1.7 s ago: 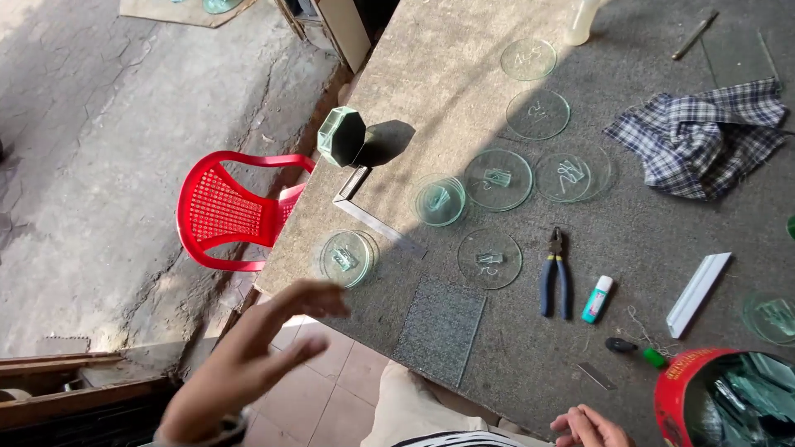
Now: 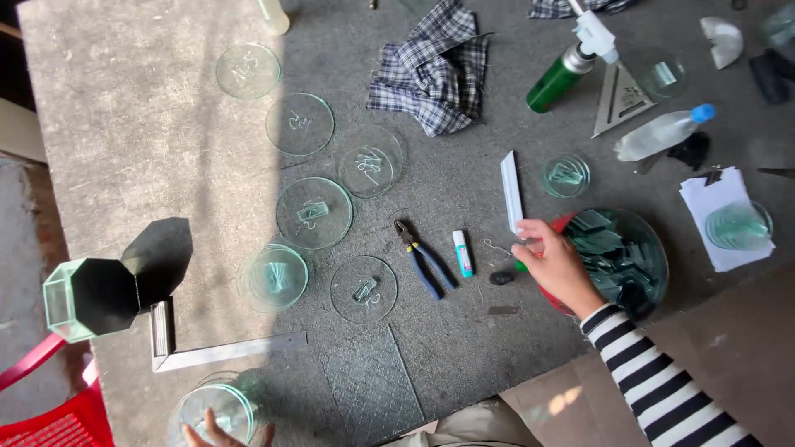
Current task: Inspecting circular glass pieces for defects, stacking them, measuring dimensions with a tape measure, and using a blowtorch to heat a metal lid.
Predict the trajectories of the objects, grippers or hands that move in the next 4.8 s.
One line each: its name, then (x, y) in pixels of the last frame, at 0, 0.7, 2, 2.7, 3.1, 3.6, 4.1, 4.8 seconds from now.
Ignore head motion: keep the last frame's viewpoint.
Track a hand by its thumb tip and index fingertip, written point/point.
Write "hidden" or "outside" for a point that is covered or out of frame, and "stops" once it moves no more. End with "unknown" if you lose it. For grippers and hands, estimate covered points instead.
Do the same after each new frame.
tiered stack of glass discs: (275, 277) (275, 277) (305, 316) (366, 312) (396, 318) (431, 296) (401, 318) (341, 383)
small rectangular glass block: hidden hidden hidden (294, 324) (239, 281) (237, 290) stops
right hand: (511, 253)/(513, 232) (383, 250)/(376, 225) (345, 323)/(332, 292) (381, 292)/(343, 284) (434, 270)/(375, 285) (475, 248)/(411, 250) (457, 322)/(396, 286) outside/(364, 366)

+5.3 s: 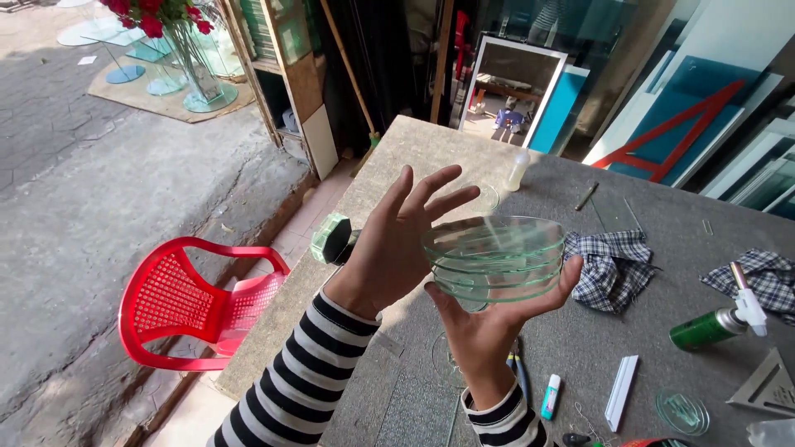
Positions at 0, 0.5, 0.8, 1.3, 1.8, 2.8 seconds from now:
tiered stack of glass discs: (494, 260) (501, 263) (511, 259) (515, 280) (517, 308) (467, 290)
left hand: (412, 168)/(466, 170) (419, 170)/(475, 179) (424, 168)/(482, 174) (419, 235)/(453, 170) (439, 268)/(489, 242) (468, 324)/(451, 231)
right hand: (434, 284)/(570, 262) (442, 286)/(601, 271) (460, 286)/(620, 275) (455, 311)/(502, 244) (532, 287)/(485, 270) (455, 349)/(487, 273)

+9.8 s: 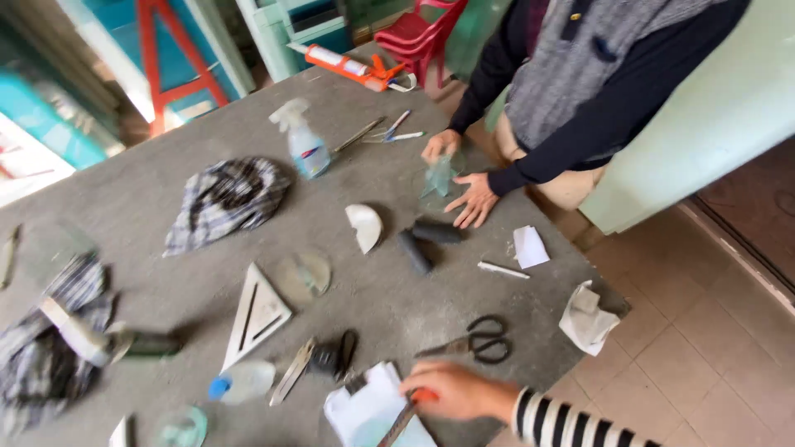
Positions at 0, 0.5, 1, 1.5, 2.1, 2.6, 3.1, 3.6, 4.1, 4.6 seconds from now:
orange tape measure: (422, 396) (448, 420) outside outside outside outside outside outside outside outside
right hand: (417, 401)/(400, 393) (426, 431)/(429, 426) outside outside outside outside outside outside outside outside

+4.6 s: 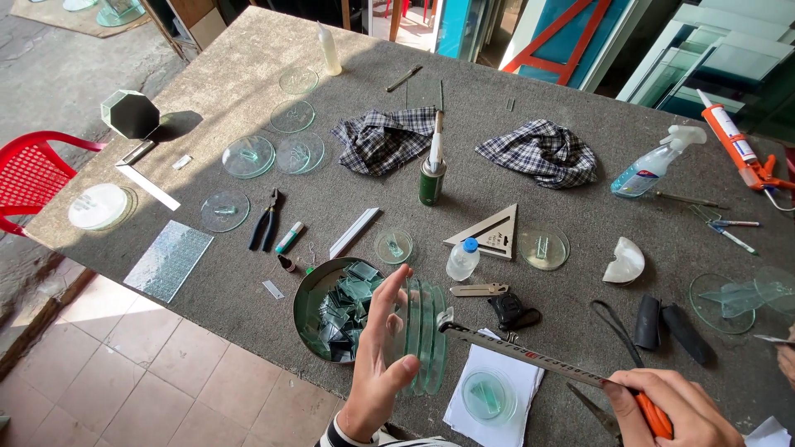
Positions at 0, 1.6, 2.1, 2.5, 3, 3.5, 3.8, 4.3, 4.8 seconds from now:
tiered stack of glass discs: (420, 337) (439, 382) (396, 414) (225, 427) (194, 366) (158, 291) (166, 278) (174, 281) (189, 271)
left hand: (411, 353)/(407, 271) (453, 422)/(423, 325) (409, 433)/(383, 367) (205, 436)/(221, 378) (183, 373)/(162, 323) (146, 281)/(140, 268) (155, 271)/(152, 261) (162, 279)/(168, 270) (192, 180)/(198, 166)

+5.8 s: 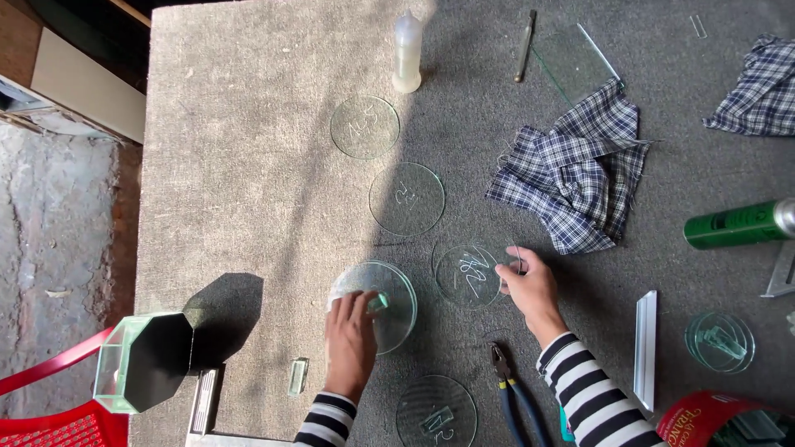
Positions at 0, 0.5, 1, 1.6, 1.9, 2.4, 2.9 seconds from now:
two-layer glass disc with spacer block: (374, 307) (289, 268) stops
small glass disc marked 12: (466, 274) (466, 274) (452, 283) (429, 275) (431, 290) stops
large clear numbered glass disc: (482, 263) (479, 270) (493, 282) (522, 287) (533, 286) stops
left hand: (370, 315)/(375, 294) (292, 273)/(288, 260) (457, 321)/(454, 245) (443, 313)/(430, 237) (442, 324)/(402, 253) (393, 413)/(359, 366) outside
right hand: (498, 268)/(506, 250) (508, 275)/(509, 268) (520, 281)/(518, 274) (557, 290)/(557, 281) (577, 287)/(573, 279) (516, 315)/(524, 286) (426, 326)/(430, 276)

